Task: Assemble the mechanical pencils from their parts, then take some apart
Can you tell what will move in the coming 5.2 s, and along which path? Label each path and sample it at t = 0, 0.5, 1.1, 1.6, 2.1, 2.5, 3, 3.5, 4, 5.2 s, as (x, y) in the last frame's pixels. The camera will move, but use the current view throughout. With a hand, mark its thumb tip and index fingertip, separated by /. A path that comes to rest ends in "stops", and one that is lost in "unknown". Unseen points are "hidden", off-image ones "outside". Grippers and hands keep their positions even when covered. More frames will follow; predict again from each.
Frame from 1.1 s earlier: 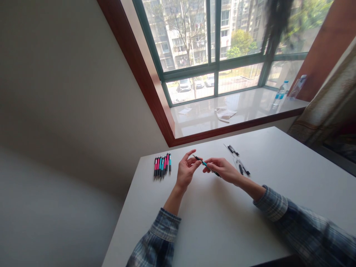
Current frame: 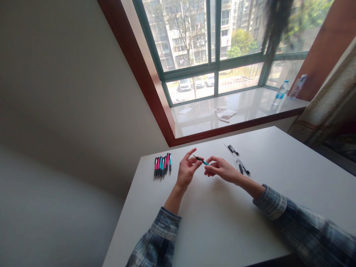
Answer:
teal and black mechanical pencil: (206, 163) (205, 163) (204, 162) (205, 164) (206, 159) (210, 162) (212, 164) (206, 156) (174, 158) (171, 160)
left hand: (203, 161)/(196, 148) (202, 160)/(195, 148) (201, 160)/(194, 147) (201, 160)/(193, 146) (203, 165)/(199, 155) (208, 169)/(207, 167) (212, 173)/(209, 172) (203, 169)/(206, 162) (177, 165)/(179, 162) (172, 165)/(173, 166)
right hand: (205, 165)/(204, 168) (206, 163)/(206, 172) (206, 164)/(209, 171) (206, 164)/(208, 174) (217, 149)/(210, 155) (218, 150)/(215, 154) (217, 151)/(214, 156) (215, 152)/(211, 153) (207, 164)/(203, 165) (221, 151)/(218, 152)

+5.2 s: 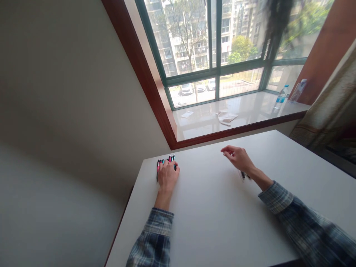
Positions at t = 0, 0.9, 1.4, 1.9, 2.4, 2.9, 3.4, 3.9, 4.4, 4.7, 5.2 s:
black pencil grip section: (233, 152) (233, 152) (231, 155) (231, 156) (231, 160) (229, 159) (220, 160) (216, 168) (210, 171) (210, 172) (205, 168)
small silver pencil tip: hidden hidden hidden hidden hidden hidden hidden hidden (233, 153) (232, 152) (218, 157)
left hand: (176, 166)/(177, 167) (196, 170)/(199, 170) (197, 171)/(200, 171) (198, 172)/(201, 173) (198, 172)/(202, 173) (197, 172)/(201, 173) (205, 168)/(207, 168) (215, 171)/(213, 167) (211, 173)/(209, 168) (210, 174)/(211, 170) (204, 170)/(208, 166)
right hand: (224, 152)/(221, 153) (235, 154)/(234, 153) (236, 158)/(228, 150) (235, 159)/(228, 150) (234, 159)/(230, 154) (230, 162)/(229, 155) (220, 165)/(219, 157) (213, 177)/(211, 166) (235, 147)/(233, 148) (233, 150)/(233, 150) (219, 156)/(218, 156)

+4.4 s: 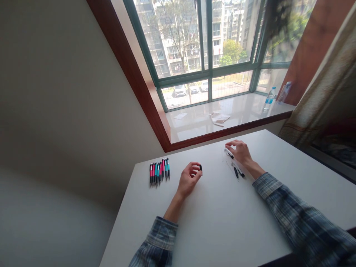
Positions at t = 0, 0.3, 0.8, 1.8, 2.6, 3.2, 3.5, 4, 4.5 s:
small silver pencil tip: (225, 151) (224, 150) (210, 155) (203, 163) stops
left hand: (203, 172)/(201, 167) (202, 172)/(203, 168) (196, 168)/(199, 164) (198, 167)/(201, 164) (199, 168)/(201, 165) stops
right hand: (226, 145)/(225, 146) (225, 148)/(225, 148) (211, 154)/(210, 154) (204, 162)/(204, 163) (204, 164)/(205, 166) stops

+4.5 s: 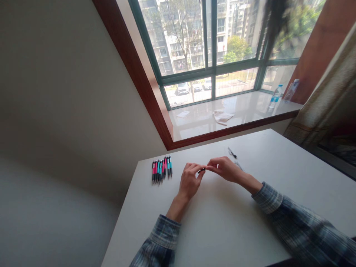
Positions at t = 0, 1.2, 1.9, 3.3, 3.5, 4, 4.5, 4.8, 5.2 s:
black pencil grip section: (201, 170) (194, 172) stops
white pencil barrel with black clip: (233, 154) (232, 154) (231, 154) (214, 159) (209, 164) (196, 161) (199, 169) stops
small silver pencil tip: (206, 168) (198, 170) (200, 173) (201, 171) stops
left hand: (204, 171)/(208, 169) (196, 172)/(200, 170) (196, 175)/(200, 172) (205, 168)/(204, 160) (207, 166)/(207, 164) (194, 158)/(195, 158) (204, 167)/(206, 165) (205, 168)/(206, 165) (206, 168)/(207, 166)
right hand: (208, 167)/(209, 170) (231, 156)/(228, 154) (231, 156)/(230, 156) (210, 161)/(211, 164) (203, 168)/(207, 172) (208, 167)/(207, 169) (209, 161)/(206, 161) (208, 161)/(205, 161) (206, 164)/(205, 164)

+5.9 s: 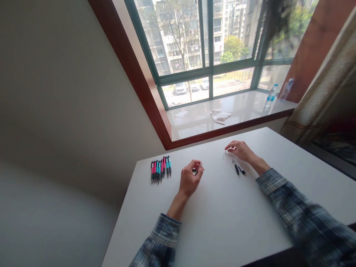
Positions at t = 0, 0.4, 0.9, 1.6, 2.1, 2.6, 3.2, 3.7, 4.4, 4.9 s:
white pencil barrel with black clip: (198, 169) (198, 170) (196, 166) (196, 166) (195, 172) (190, 160) (196, 166) (197, 166) (198, 166) (193, 163)
thin pencil refill tube: (226, 153) (226, 153) (224, 153) (221, 152) (205, 151) (199, 152) (207, 156) (208, 157) (208, 158) (203, 153)
left hand: (202, 167)/(203, 166) (202, 167)/(203, 166) (197, 168)/(200, 170) (198, 168)/(202, 167) (202, 156)/(202, 166) (202, 157)/(202, 161) (206, 163)/(205, 167) (207, 164)/(206, 167) (207, 164)/(206, 167) (205, 159)/(205, 162)
right hand: (228, 150)/(225, 151) (227, 151)/(226, 153) (227, 152)/(223, 154) (221, 150)/(220, 154) (206, 164)/(198, 167) (210, 153)/(203, 151) (212, 149)/(211, 147) (211, 151)/(209, 150) (211, 152)/(208, 149) (210, 156)/(206, 153)

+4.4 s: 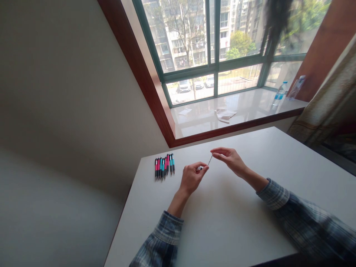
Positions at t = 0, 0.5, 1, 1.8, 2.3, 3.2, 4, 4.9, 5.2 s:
black pencil grip section: (199, 168) (199, 168) (199, 168) (199, 168) (199, 168) (199, 168) (199, 168) (190, 155) (183, 151)
white pencil barrel with black clip: (200, 168) (195, 166) (199, 167) (199, 167) (197, 165) (203, 161) (201, 162) (207, 164) (201, 169)
thin pencil refill tube: (210, 161) (206, 156) (210, 159) (207, 162) (193, 150) (201, 149) (197, 151) (202, 152) (193, 161)
small silver pencil tip: (204, 168) (204, 168) (204, 168) (204, 168) (204, 168) hidden hidden (188, 151) (177, 149)
left hand: (209, 167)/(208, 169) (207, 162)/(207, 164) (211, 165)/(211, 166) (215, 174)/(212, 168) (196, 155)/(199, 159) (202, 152)/(208, 158) (200, 153)/(203, 155) (191, 155)/(190, 153) (181, 152)/(179, 151)
right hand: (213, 155)/(210, 151) (212, 159)/(209, 156) (210, 162)/(208, 164) (208, 165)/(207, 166) (206, 170)/(204, 166) (202, 168)/(200, 168) (203, 170)/(201, 170) (207, 167)/(204, 167) (204, 173)/(201, 173)

